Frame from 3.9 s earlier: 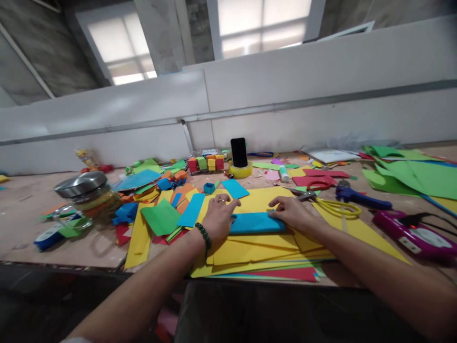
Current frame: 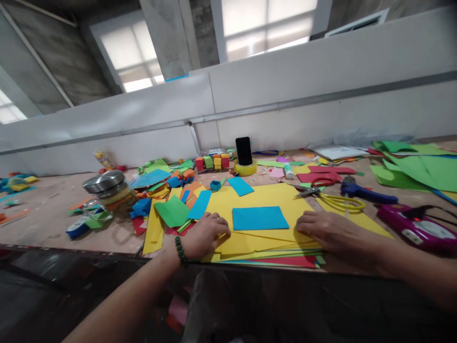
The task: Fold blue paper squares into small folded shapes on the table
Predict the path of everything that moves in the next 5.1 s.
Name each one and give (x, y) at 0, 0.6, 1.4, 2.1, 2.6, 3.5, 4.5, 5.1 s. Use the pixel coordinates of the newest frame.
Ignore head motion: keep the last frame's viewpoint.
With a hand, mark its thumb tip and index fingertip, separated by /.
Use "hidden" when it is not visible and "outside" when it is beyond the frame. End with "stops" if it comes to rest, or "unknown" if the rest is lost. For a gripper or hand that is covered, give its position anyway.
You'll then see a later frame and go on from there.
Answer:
blue paper square: (259, 218) (254, 207) (255, 226) (254, 223) (258, 228) (264, 225) (261, 234) (257, 225)
left hand: (222, 234)/(230, 238) (238, 209)/(241, 198) (264, 275)/(253, 237) (262, 276)/(259, 248) (258, 274)/(257, 245) (244, 243)/(244, 225) (235, 244)/(247, 244) (225, 241)/(237, 220)

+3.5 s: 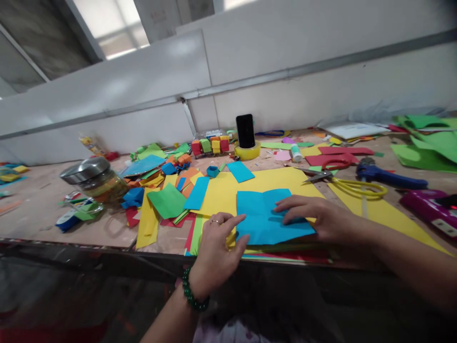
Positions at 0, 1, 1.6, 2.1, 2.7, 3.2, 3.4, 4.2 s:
blue paper square: (270, 217) (266, 227) (262, 217) (265, 216) (267, 214) (266, 215) (264, 214) (256, 212)
left hand: (247, 238)/(246, 217) (237, 238)/(250, 237) (225, 235)/(238, 211) (266, 266)/(264, 239) (248, 236)/(258, 231) (271, 254)/(268, 241) (270, 260)/(266, 241) (266, 262)/(262, 243)
right hand: (292, 231)/(285, 229) (294, 231)/(277, 222) (287, 228)/(287, 230) (296, 235)/(279, 240) (293, 228)/(294, 235) (289, 239)/(282, 244) (290, 249)/(281, 240) (268, 222)/(281, 224)

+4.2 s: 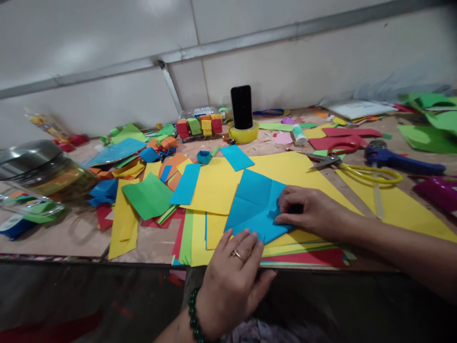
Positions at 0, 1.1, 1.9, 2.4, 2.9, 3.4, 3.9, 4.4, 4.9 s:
blue paper square: (258, 207) (258, 206) (260, 204) (264, 204) (264, 203) (265, 204) stops
left hand: (273, 269)/(267, 245) (277, 268)/(272, 244) (278, 262)/(269, 257) (276, 262)/(270, 256) (278, 263)/(269, 257) (275, 262)/(270, 256) (276, 269)/(269, 258) (279, 278)/(269, 256) (277, 278)/(268, 257)
right hand: (272, 218)/(286, 219) (272, 217)/(285, 219) (279, 220)/(278, 218) (288, 234)/(273, 232) (287, 253)/(276, 250) unknown

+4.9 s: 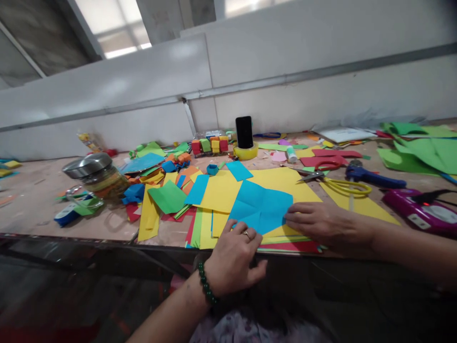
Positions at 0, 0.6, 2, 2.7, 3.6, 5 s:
blue paper square: (261, 207) (263, 206) (254, 206) (247, 204) stops
left hand: (267, 262)/(260, 247) (264, 234)/(252, 231) (254, 252)/(253, 233) (244, 249)/(250, 225) (248, 251)/(251, 236) (258, 254)/(253, 239)

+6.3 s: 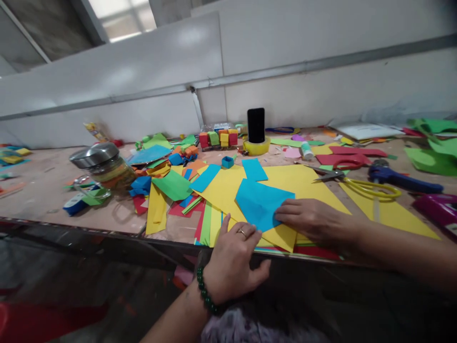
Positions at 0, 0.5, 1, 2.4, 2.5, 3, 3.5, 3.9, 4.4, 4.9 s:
blue paper square: (263, 204) (263, 204) (266, 205) (267, 213) (268, 214) (266, 212) (262, 211) (260, 210) stops
left hand: (271, 261)/(267, 239) (270, 261)/(267, 240) (286, 275)/(266, 244) (270, 249)/(268, 232) (269, 248)/(266, 224) (263, 249)/(265, 240) (263, 255)/(266, 244) (262, 257)/(264, 245) (264, 258)/(265, 245) (266, 258)/(267, 239)
right hand: (284, 223)/(275, 227) (302, 240)/(279, 232) (303, 222)/(291, 226) (299, 245)/(269, 232) (304, 246)/(271, 234) (290, 243)/(287, 248) (271, 220)/(273, 224) (264, 215)/(270, 217) stops

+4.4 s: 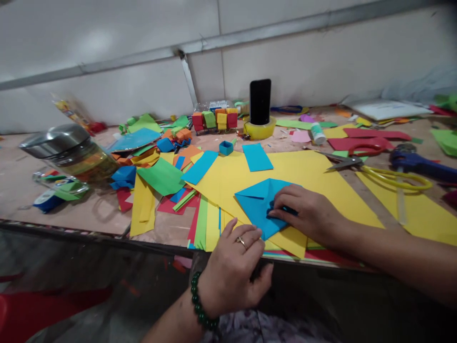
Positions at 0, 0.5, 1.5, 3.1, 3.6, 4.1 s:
blue paper square: (264, 206) (263, 205) (264, 204) (272, 206) (281, 208) (270, 210)
left hand: (270, 263)/(271, 247) (272, 263)/(274, 241) (273, 266)/(274, 243) (275, 265)/(271, 249) (270, 237)/(258, 239) (272, 242)/(271, 233)
right hand: (270, 211)/(276, 213) (271, 210)/(275, 212) (271, 210)/(276, 212) (308, 237)/(290, 240) (319, 194)/(302, 198) (295, 228)/(272, 207)

